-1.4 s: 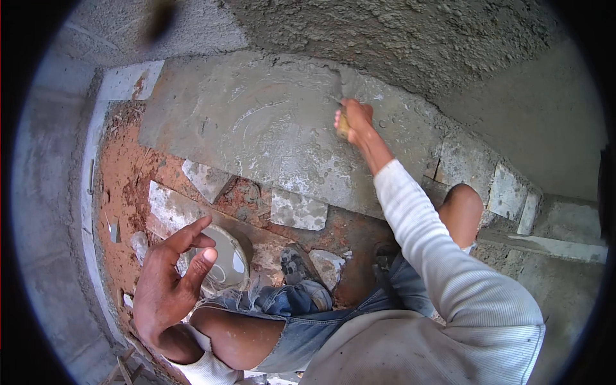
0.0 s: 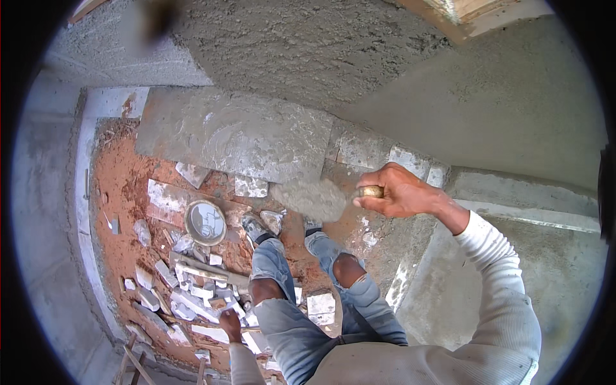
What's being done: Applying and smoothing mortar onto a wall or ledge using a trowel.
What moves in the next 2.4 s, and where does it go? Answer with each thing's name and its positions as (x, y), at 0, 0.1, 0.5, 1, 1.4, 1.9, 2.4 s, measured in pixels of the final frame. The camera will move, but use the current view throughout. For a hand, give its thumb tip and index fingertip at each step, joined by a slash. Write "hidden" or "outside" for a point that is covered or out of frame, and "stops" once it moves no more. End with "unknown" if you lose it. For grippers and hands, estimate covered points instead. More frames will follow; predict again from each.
metal trowel with wooden handle: (332, 199) (325, 202) (372, 150) (342, 267) (354, 218) (371, 193) (429, 180)
left hand: (230, 310)/(232, 313) (247, 333)/(247, 336) (283, 337)/(280, 337) (266, 293)/(275, 292) (251, 281)/(255, 282) (284, 255)/(274, 253) (262, 251)/(264, 242)
right hand: (359, 194)/(362, 186) (362, 185)/(362, 185) (394, 156)/(399, 154) (356, 272)/(361, 268) (362, 233)/(366, 231) (387, 201)/(390, 199) (435, 186)/(437, 191)

